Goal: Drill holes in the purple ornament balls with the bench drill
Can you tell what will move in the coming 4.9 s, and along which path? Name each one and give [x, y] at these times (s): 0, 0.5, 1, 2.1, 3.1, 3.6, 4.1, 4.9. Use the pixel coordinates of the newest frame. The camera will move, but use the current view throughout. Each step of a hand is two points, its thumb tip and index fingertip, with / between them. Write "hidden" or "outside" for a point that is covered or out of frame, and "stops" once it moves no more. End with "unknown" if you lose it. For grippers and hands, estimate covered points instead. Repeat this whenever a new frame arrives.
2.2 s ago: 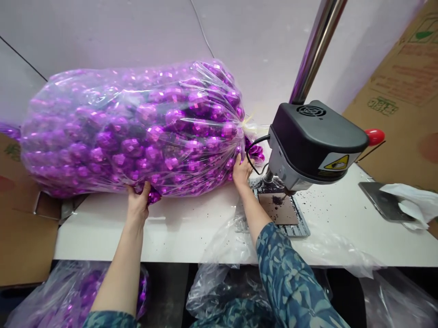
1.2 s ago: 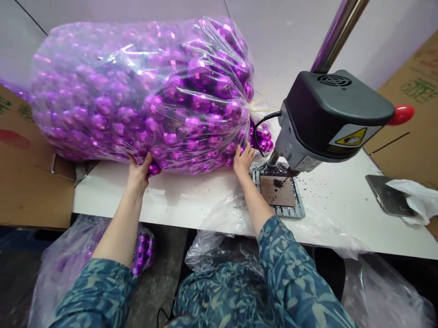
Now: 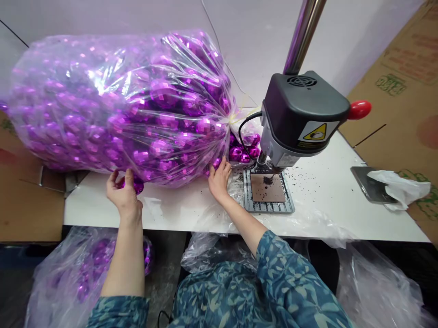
drill feed lever with red knob: [359, 110] [359, 110] [359, 110] [359, 110] [355, 113] [355, 112] [354, 115] [351, 160]
purple faceted ornament ball: [136, 186] [122, 194] [223, 177] [252, 179] [266, 181] [268, 185] stops
left hand: [132, 170]/[117, 171] [129, 182]/[120, 179] [218, 166]/[222, 168] [249, 173]/[251, 168] [268, 188]/[265, 173] [272, 192]/[266, 178] stops
right hand: [209, 165]/[219, 158] [207, 170]/[217, 158] [222, 207]/[220, 192] [376, 114]/[381, 103] [387, 70]/[355, 83] [378, 72]/[349, 85] [368, 61]/[358, 106] [372, 123]/[349, 127]

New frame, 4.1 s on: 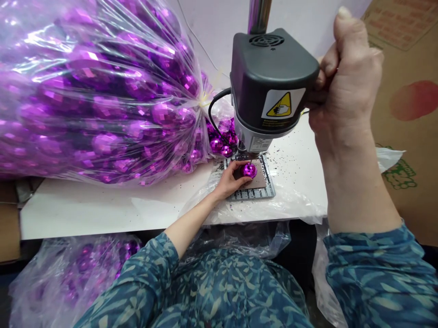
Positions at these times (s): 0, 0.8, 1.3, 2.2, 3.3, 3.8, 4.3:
drill feed lever with red knob: [328, 80] [323, 134] [317, 144] [313, 159] hidden hidden [325, 105]
purple faceted ornament ball: [250, 170] [248, 170] [249, 170] [249, 171] [244, 237] hidden hidden
open clear plastic bag: [238, 235] [238, 235] [238, 235] [238, 235] [238, 235] [230, 239] [225, 251]
left hand: [254, 178]/[248, 164] [254, 178]/[248, 164] [254, 177]/[248, 164] [254, 177]/[248, 163] [242, 246]/[247, 241] [245, 255]/[238, 252] [234, 253]/[233, 255]
right hand: outside/[333, 67] [346, 86]/[321, 95] [339, 108]/[316, 115] [322, 144]/[308, 141] unknown

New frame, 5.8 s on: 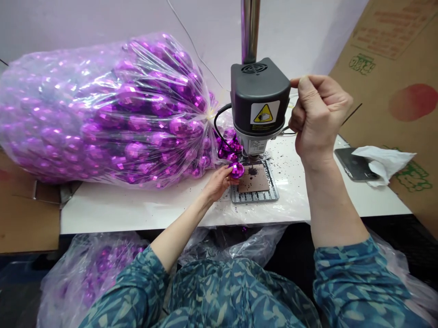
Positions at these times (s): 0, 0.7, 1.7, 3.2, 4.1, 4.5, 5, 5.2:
drill feed lever with red knob: [308, 109] [307, 112] [305, 123] [303, 131] [299, 120] stops
purple faceted ornament ball: [237, 170] [245, 173] [252, 175] [252, 174] hidden hidden hidden hidden
purple faceted ornament ball: hidden hidden hidden hidden [229, 156] [229, 155] [236, 166] [242, 168]
left hand: [236, 167]/[236, 168] [247, 174]/[242, 167] [257, 182]/[251, 168] [256, 181]/[249, 168] [235, 160]/[233, 155] [233, 159]/[230, 150] [236, 164]/[234, 162] [246, 169]/[239, 162]
right hand: [301, 70]/[291, 87] [304, 74]/[292, 87] [315, 79]/[293, 99] [312, 101]/[291, 116] [317, 87]/[293, 103] [312, 85]/[292, 104] [315, 86]/[293, 104] [324, 90]/[293, 105]

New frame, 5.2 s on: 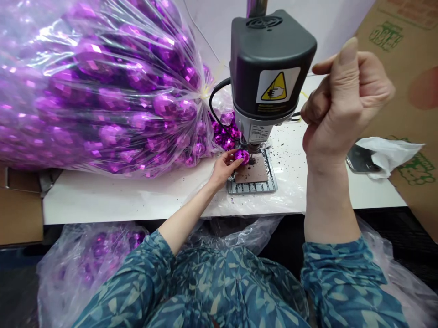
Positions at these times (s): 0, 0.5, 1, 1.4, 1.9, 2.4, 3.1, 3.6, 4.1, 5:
drill feed lever with red knob: [327, 100] [327, 102] [327, 103] [322, 130] [314, 145] [322, 118] [323, 100] [324, 100] [322, 102] [325, 104]
purple faceted ornament ball: [242, 158] [248, 162] [252, 164] [251, 164] [251, 163] [251, 163] [214, 216] hidden hidden hidden
purple faceted ornament ball: hidden hidden hidden hidden hidden hidden [228, 144] [229, 149] [246, 159] [251, 165]
left hand: [244, 158]/[238, 151] [251, 167]/[244, 155] [254, 172]/[249, 157] [254, 173]/[249, 157] [254, 172]/[249, 158] [254, 171]/[248, 157] [230, 152]/[232, 150] [232, 149]/[227, 140] [248, 161]/[242, 152] [256, 171]/[248, 158]
right hand: [386, 41]/[315, 77] [357, 43]/[318, 78] [356, 45]/[316, 82] [355, 94]/[313, 116] [335, 124]/[309, 136] [367, 84]/[313, 104] [357, 38]/[319, 80] [357, 41]/[318, 80] [356, 46]/[318, 79] [359, 49]/[320, 84]

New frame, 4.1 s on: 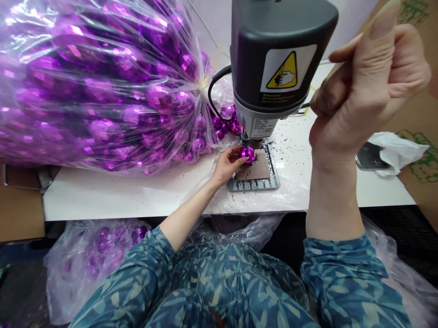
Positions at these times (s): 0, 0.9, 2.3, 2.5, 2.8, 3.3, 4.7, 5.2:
drill feed lever with red knob: [341, 89] [344, 92] [334, 125] [345, 92] [343, 90] [342, 90] [348, 89] [346, 92]
purple faceted ornament ball: [248, 155] [253, 161] [253, 160] [245, 172] [235, 230] hidden hidden hidden
purple faceted ornament ball: hidden hidden hidden hidden hidden [220, 128] [234, 152] [246, 157]
left hand: [249, 157]/[243, 148] [258, 168]/[250, 154] [258, 167]/[249, 154] [251, 179]/[242, 169] [242, 238]/[244, 224] [225, 134]/[227, 133] [235, 150]/[235, 148] [245, 155]/[242, 150]
right hand: [396, 9]/[337, 61] [400, 13]/[338, 67] [378, 85]/[327, 105] outside/[336, 59] [396, 7]/[334, 67] [407, 1]/[337, 64] [406, 4]/[336, 69] [411, 9]/[339, 70]

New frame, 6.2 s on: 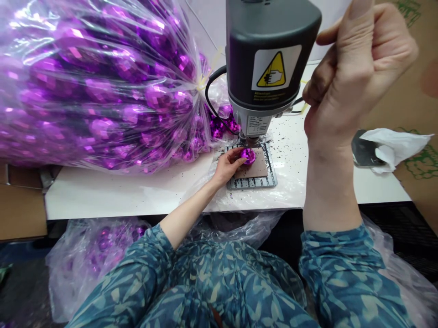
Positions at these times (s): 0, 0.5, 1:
drill feed lever with red knob: [332, 75] [330, 90] [320, 123]
right hand: outside/[327, 50] [372, 18]/[326, 69] [360, 86]/[318, 108]

